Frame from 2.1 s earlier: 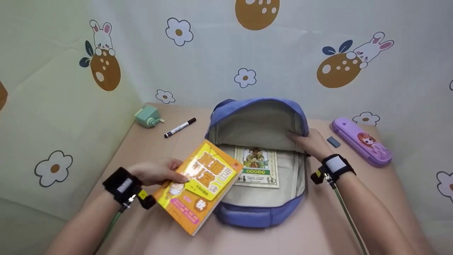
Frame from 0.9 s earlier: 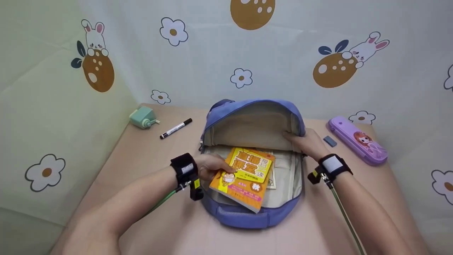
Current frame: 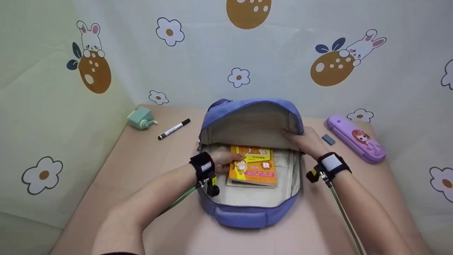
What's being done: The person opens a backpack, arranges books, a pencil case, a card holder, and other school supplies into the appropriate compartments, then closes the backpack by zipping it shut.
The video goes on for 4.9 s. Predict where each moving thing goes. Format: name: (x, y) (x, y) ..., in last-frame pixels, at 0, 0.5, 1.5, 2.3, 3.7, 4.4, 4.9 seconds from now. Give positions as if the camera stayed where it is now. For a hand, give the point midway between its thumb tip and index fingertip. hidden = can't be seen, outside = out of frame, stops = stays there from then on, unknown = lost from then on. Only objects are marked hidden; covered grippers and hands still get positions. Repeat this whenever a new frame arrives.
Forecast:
left hand: (240, 160) (233, 160) (208, 136) (205, 143) (205, 157) (204, 161) (195, 153)
right hand: (283, 136) (283, 136) (282, 136) (285, 147) (286, 171) (292, 173) (287, 166)

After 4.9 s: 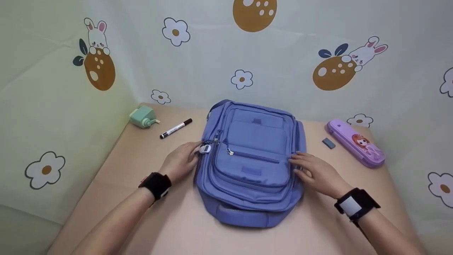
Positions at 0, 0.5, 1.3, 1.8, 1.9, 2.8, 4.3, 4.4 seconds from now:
left hand: (197, 152) (197, 147) (197, 148) (197, 150) (196, 150) (194, 163) (191, 171) (191, 175)
right hand: (288, 168) (238, 156) (206, 152) (205, 156) (206, 155) (208, 156) (208, 174) (208, 173)

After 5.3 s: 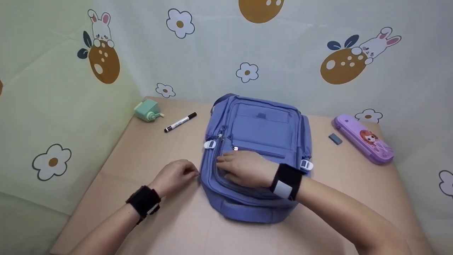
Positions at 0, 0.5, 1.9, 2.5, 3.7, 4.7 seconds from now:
left hand: (195, 176) (193, 177) (209, 195) (208, 196) (234, 207) (250, 213)
right hand: (218, 173) (228, 191) (242, 193) (270, 200) (274, 198) (289, 194)

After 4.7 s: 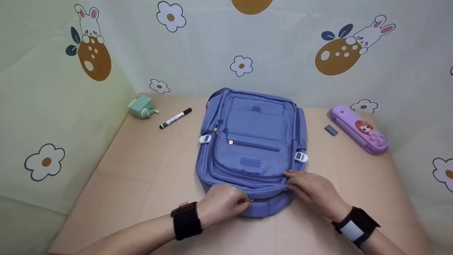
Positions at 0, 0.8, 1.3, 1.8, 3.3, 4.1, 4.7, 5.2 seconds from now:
left hand: (246, 206) (245, 193) (242, 189) (241, 190) (271, 196) (267, 192) (264, 191) (272, 193)
right hand: (285, 187) (285, 191) (266, 206) (264, 201) (287, 200) (291, 200) (298, 192) (305, 183)

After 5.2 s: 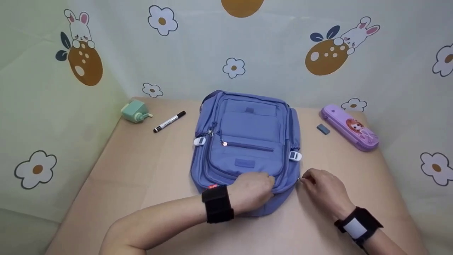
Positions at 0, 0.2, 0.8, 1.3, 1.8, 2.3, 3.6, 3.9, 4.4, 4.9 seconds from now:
left hand: (267, 192) (281, 190) (283, 181) (279, 180) (280, 181) (280, 183) (201, 134) stops
right hand: (300, 182) (300, 180) (299, 176) (301, 163) (298, 150) (298, 154) (272, 145) (245, 143) (215, 136) (209, 135)

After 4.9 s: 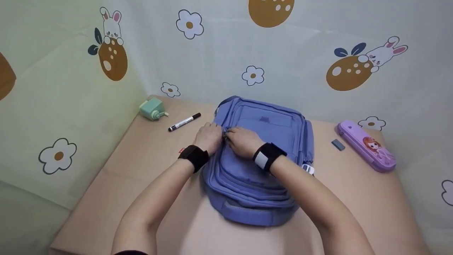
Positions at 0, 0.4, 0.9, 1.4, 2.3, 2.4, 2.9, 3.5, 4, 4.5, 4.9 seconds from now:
left hand: (217, 135) (218, 135) (219, 136) (218, 136) (214, 149) (213, 150) (212, 150) (211, 158) (209, 168) stops
right hand: (223, 140) (223, 140) (225, 140) (224, 141) (218, 152) (216, 156) (220, 151) (220, 151) (219, 152) (219, 170) (219, 169)

